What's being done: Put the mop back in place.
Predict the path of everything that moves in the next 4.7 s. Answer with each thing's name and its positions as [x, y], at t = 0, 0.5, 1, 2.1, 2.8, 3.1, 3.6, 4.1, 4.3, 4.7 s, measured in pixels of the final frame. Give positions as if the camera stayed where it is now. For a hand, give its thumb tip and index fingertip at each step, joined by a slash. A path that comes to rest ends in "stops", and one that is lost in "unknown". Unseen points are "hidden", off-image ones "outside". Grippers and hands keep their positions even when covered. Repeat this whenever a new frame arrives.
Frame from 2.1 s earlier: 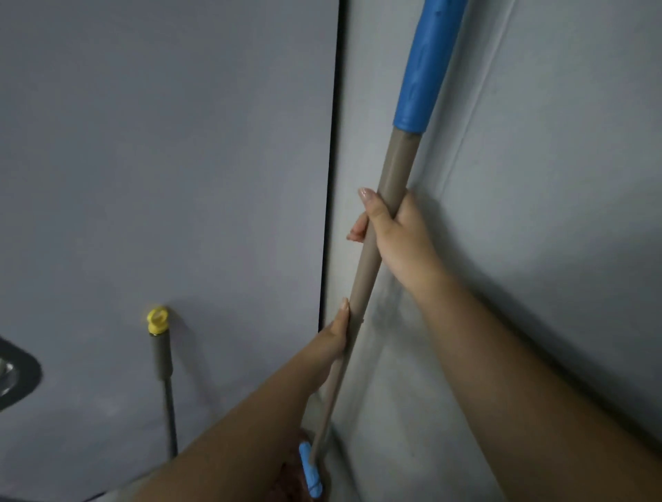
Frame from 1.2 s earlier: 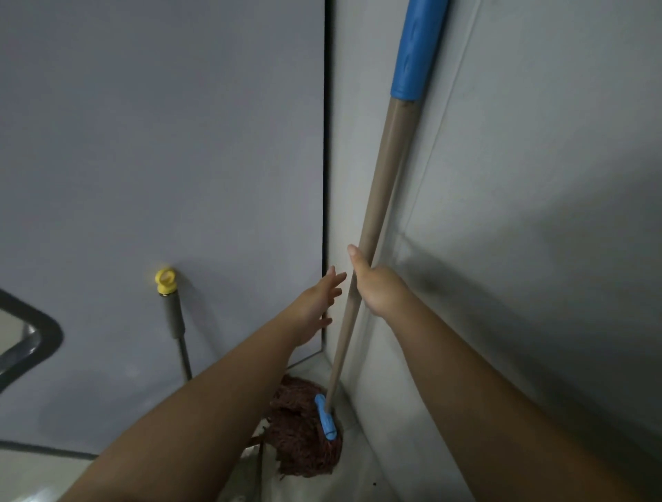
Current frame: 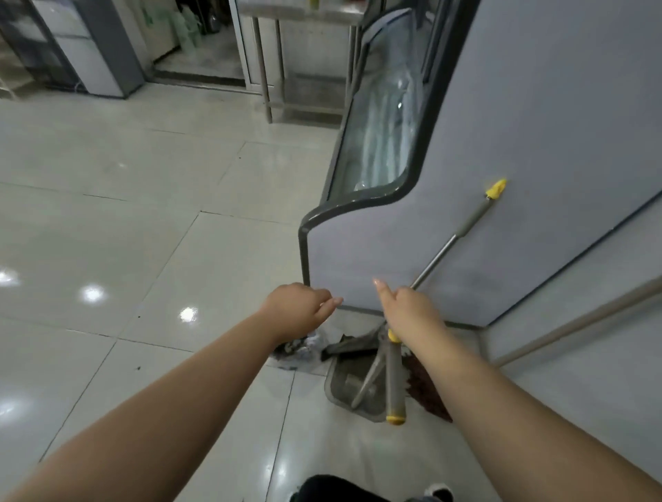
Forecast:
gray broom with yellow hanging loop: [434, 262] [434, 262] [434, 262] [422, 240] [416, 218] [389, 254] [372, 265] [379, 258] [391, 243] [393, 247]
gray long-handled dustpan: [364, 385] [364, 385] [364, 385] [364, 385] [364, 385] [364, 385] [339, 349] [338, 306] [376, 296] [433, 286]
left hand: [339, 295]/[320, 309] [360, 314]/[338, 326] [389, 248]/[375, 261] [428, 222]/[424, 218] [425, 189]/[423, 187] [392, 236]/[392, 227] [373, 248]/[380, 237] [382, 233]/[385, 222] [403, 217]/[403, 207] [426, 216]/[422, 209]
right hand: [375, 275]/[389, 306] [393, 305]/[399, 334] [446, 248]/[435, 274] [452, 174]/[458, 180] [476, 173]/[469, 178] [422, 299]/[412, 323] [402, 315]/[392, 366] [428, 254]/[441, 296] [450, 235]/[470, 271] [469, 243]/[491, 260]

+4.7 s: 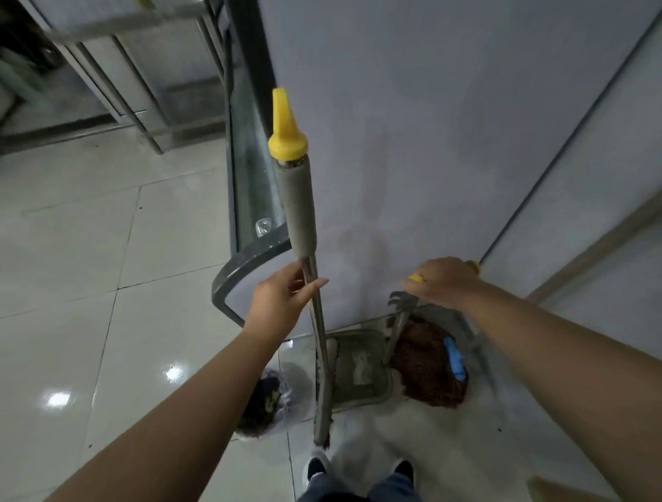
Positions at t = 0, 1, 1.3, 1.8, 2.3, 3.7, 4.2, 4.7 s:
gray broom with yellow hanging loop: [314, 300] [336, 284] [334, 284] [342, 290] [368, 310] [390, 319] [390, 323] [389, 327]
gray long-handled dustpan: [367, 364] [358, 368] [358, 356] [357, 363] [340, 392] [315, 371] [314, 370] [304, 371]
left hand: [326, 279]/[318, 272] [344, 260]/[338, 257] [343, 263]/[337, 261] [355, 266]/[345, 259] [382, 290]/[370, 282] [395, 324]/[390, 320] [385, 329]/[380, 314] [374, 320]/[377, 350]
right hand: [393, 277]/[424, 290] [396, 266]/[415, 281] [408, 274]/[421, 285] [399, 279]/[410, 290] [432, 288]/[431, 280] [376, 293]/[401, 286] [382, 298]/[403, 284] [381, 304]/[403, 275]

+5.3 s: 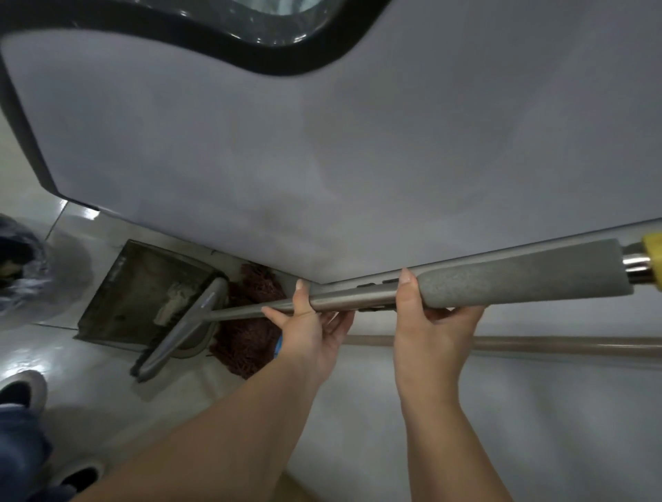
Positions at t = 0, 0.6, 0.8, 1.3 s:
gray long-handled dustpan: [160, 305] [173, 321] [170, 328] [164, 348]
left hand: [302, 277]/[266, 303] [308, 283]/[278, 307] [311, 283]/[306, 302] [313, 282]/[314, 291]
right hand: [395, 271]/[436, 276] [394, 280]/[425, 284] [393, 284]/[425, 286] [387, 282]/[428, 284]

